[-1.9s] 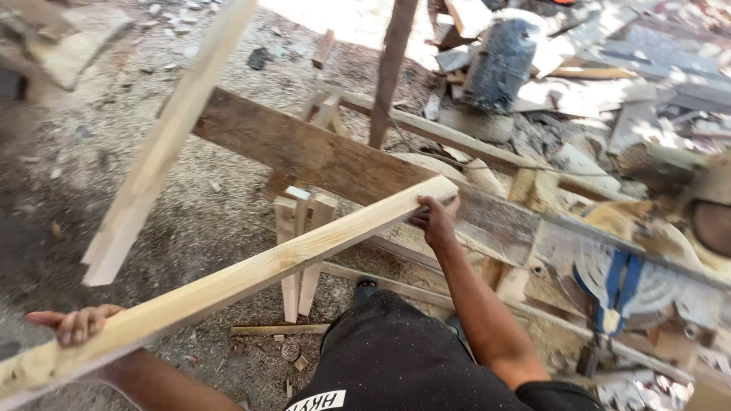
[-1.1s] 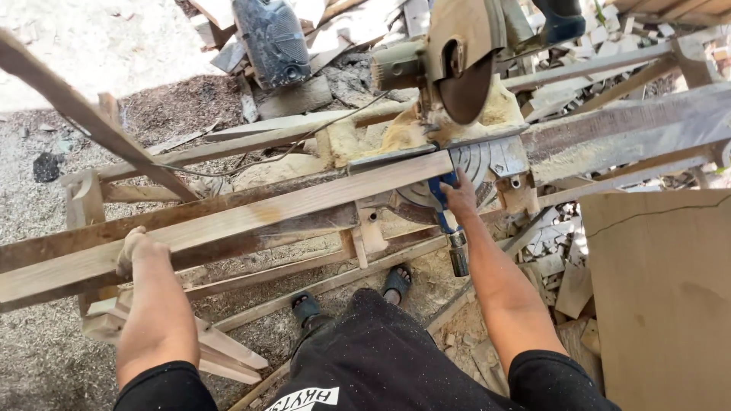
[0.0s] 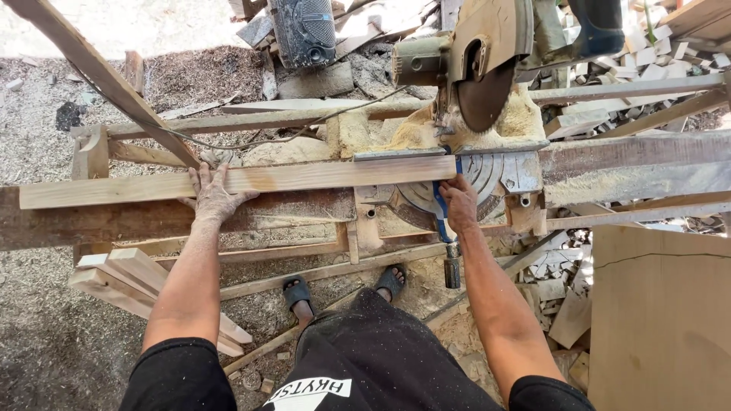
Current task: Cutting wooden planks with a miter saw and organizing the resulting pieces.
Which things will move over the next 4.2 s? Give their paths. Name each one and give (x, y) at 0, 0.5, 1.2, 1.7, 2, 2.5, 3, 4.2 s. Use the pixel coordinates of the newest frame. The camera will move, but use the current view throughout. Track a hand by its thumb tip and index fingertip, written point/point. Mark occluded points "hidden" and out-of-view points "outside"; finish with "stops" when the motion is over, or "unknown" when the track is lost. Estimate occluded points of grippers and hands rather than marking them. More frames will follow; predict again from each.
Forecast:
miter saw: (489, 63) (489, 63) (486, 53) (476, 132) (473, 140) (470, 142) stops
left hand: (260, 196)/(227, 161) (359, 187)/(332, 145) (365, 183)/(341, 149) stops
right hand: (444, 188)/(446, 173) (669, 18)/outside outside/(563, 7) (543, 174)/(578, 150) (537, 186)/(572, 170) (536, 191)/(569, 176) (531, 196)/(563, 183) (525, 202)/(554, 192)

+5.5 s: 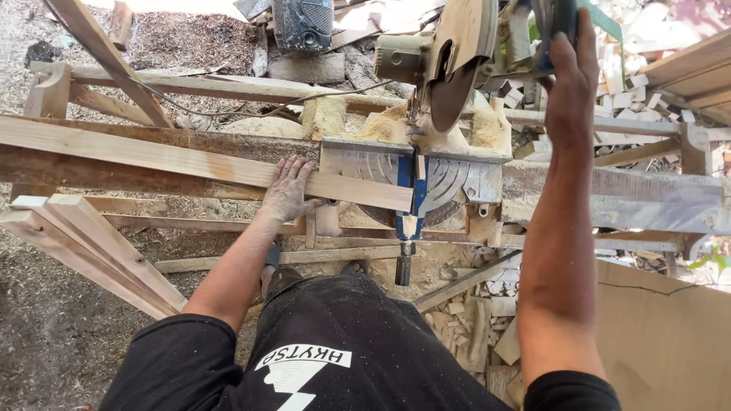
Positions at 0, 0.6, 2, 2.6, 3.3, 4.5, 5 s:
pale wooden plank: (188, 162) (187, 156) (457, 171) (522, 177) (550, 178) (527, 174) (545, 174)
miter saw: (463, 57) (460, 60) (460, 60) (460, 60) (460, 60) (457, 73) (438, 136)
left hand: (323, 207)/(312, 163) (234, 186)/(236, 153) (283, 177)/(279, 168) (341, 184)/(347, 173) (369, 187)/(372, 165) (377, 177)/(377, 159) (378, 176)/(377, 160)
right hand: (566, 47)/(586, 8) (473, 179)/(471, 184) (420, 196)/(432, 179) (455, 195)/(480, 188) (484, 193)/(506, 184) (537, 47)/outside (487, 196)/(520, 181)

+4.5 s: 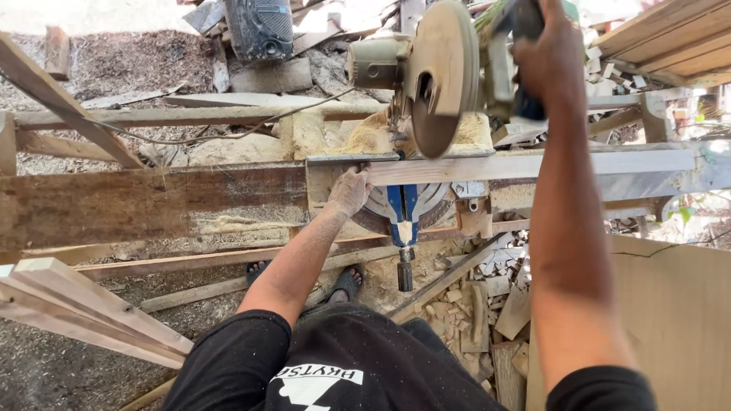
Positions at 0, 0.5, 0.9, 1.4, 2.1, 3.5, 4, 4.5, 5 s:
pale wooden plank: (520, 167) (538, 165) (538, 165) (539, 165) (542, 162) (565, 173) (565, 173) (560, 165) (553, 184)
miter saw: (443, 78) (433, 142) (433, 148) (432, 149) (432, 150) (450, 132) (330, 200) stops
short wooden block: hidden hidden hidden hidden hidden (386, 188) (411, 232) hidden hidden
left hand: (371, 187)/(368, 168) (372, 187)/(368, 170) (370, 186)/(369, 166) (371, 187)/(368, 167) (372, 188)/(366, 171) (371, 211)/(365, 187) (391, 250)/(379, 224) (337, 260)/(323, 247) (252, 337)/(241, 334)
right hand: (522, 47)/outside (489, 197)/(521, 181) (485, 202)/(518, 188) (483, 207)/(516, 195) (478, 211)/(510, 200) (509, 161)/(541, 128) (443, 220)/(433, 203) (550, 150)/(587, 134) (489, 202)/(493, 161)

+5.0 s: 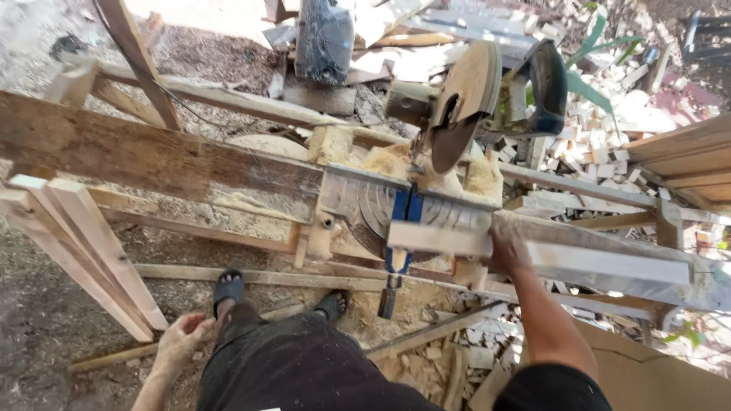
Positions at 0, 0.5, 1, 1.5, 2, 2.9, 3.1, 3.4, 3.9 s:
pale wooden plank: (543, 255) (207, 296) outside outside (52, 255) (58, 261) stops
left hand: (213, 318)/(204, 314) outside/(88, 202) outside outside (69, 239)/(12, 234) outside outside outside outside
right hand: (479, 258)/(492, 220) (243, 329)/(253, 286) outside (89, 290)/(110, 242) (113, 277)/(134, 259) (275, 301)/(291, 299) (269, 299)/(285, 298) (249, 286)/(264, 284) (205, 257)/(223, 253)

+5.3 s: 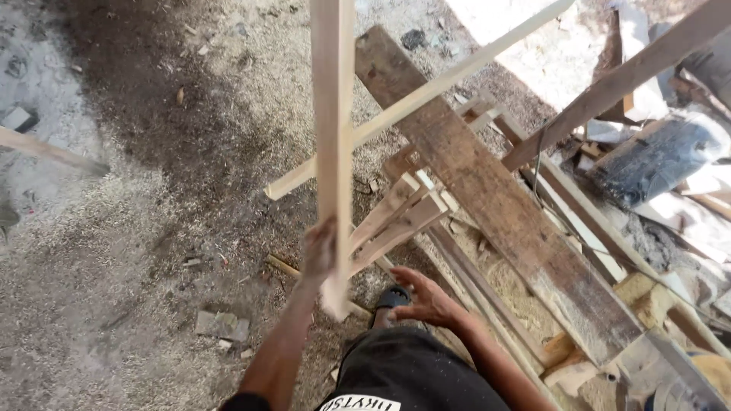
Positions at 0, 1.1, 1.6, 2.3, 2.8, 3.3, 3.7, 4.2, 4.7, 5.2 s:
pale wooden plank: (332, 137) (552, 277) (566, 252) (574, 246) (574, 249) (562, 243) (570, 243) (583, 250) (590, 254) (591, 253)
miter saw: (674, 388) (674, 388) (674, 388) (674, 388) outside outside outside outside outside outside
left hand: (338, 228)/(345, 218) (519, 225)/(513, 219) (534, 216)/(519, 228) (630, 331)/(631, 298) (652, 356)/(653, 324) (644, 355)/(655, 314) (643, 360)/(660, 316) (647, 361)/(654, 321) stops
right hand: (391, 310)/(392, 268) outside outside outside unknown

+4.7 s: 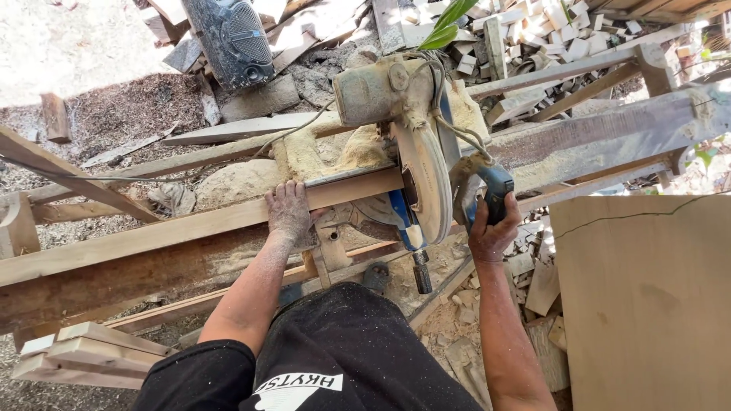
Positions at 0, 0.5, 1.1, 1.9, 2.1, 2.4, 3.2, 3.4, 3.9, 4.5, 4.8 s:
pale wooden plank: (194, 226) (191, 226) (184, 237) (201, 242) (202, 238) (306, 210) (327, 203) (327, 202) (403, 182) (515, 154) (538, 149)
miter saw: (420, 158) (419, 160) (423, 91) (411, 74) stops
thin wood offcut: hidden hidden (416, 183) (425, 200) (548, 60) hidden hidden hidden hidden hidden hidden
left hand: (328, 211)/(299, 182) (328, 211)/(299, 183) (328, 246)/(304, 208) (238, 263)/(241, 234) (252, 257)/(252, 227) (343, 213)/(338, 196) (145, 203)/(97, 205) (150, 212)/(106, 222) (217, 231)/(204, 221) (339, 218)/(334, 192) (364, 215)/(359, 185)
right hand: (482, 202)/(510, 196) (475, 213)/(501, 212) (498, 73)/(524, 24) (424, 196)/(436, 196) (533, 116)/(547, 117) (543, 170)/(540, 180) (412, 200)/(406, 203) (417, 195)/(412, 195) (419, 197)/(417, 184) (435, 197)/(450, 175) (456, 189)/(474, 166)

